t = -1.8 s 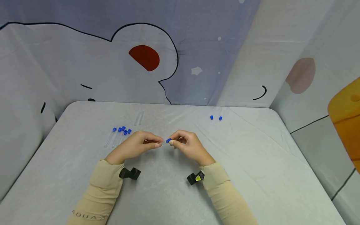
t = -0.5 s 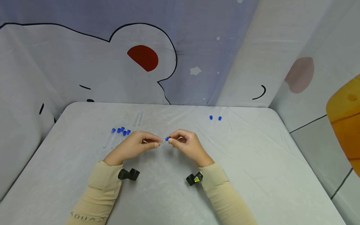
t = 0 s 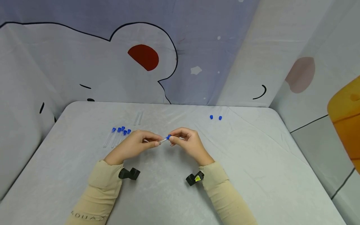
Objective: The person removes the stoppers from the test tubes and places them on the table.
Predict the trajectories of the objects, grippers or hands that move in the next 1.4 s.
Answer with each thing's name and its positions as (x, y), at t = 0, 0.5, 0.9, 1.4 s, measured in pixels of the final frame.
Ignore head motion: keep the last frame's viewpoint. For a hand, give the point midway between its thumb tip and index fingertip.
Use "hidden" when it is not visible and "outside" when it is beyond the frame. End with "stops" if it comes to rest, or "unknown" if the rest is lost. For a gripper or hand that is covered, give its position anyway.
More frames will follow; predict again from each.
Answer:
blue stopper: (168, 137) (168, 136) (171, 134) (178, 132)
clear test tube: (159, 142) (159, 142) (159, 141) (152, 136)
left hand: (160, 141) (160, 140) (159, 140) (154, 135)
right hand: (168, 137) (168, 135) (171, 133) (177, 130)

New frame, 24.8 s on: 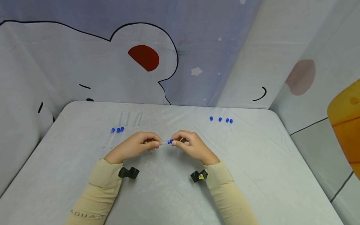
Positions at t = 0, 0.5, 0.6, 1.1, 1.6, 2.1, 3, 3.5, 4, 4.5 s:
right hand: (170, 142) (169, 142) (169, 141) (170, 139) (170, 138) (171, 138) (169, 139) (169, 139) (169, 137) (170, 135)

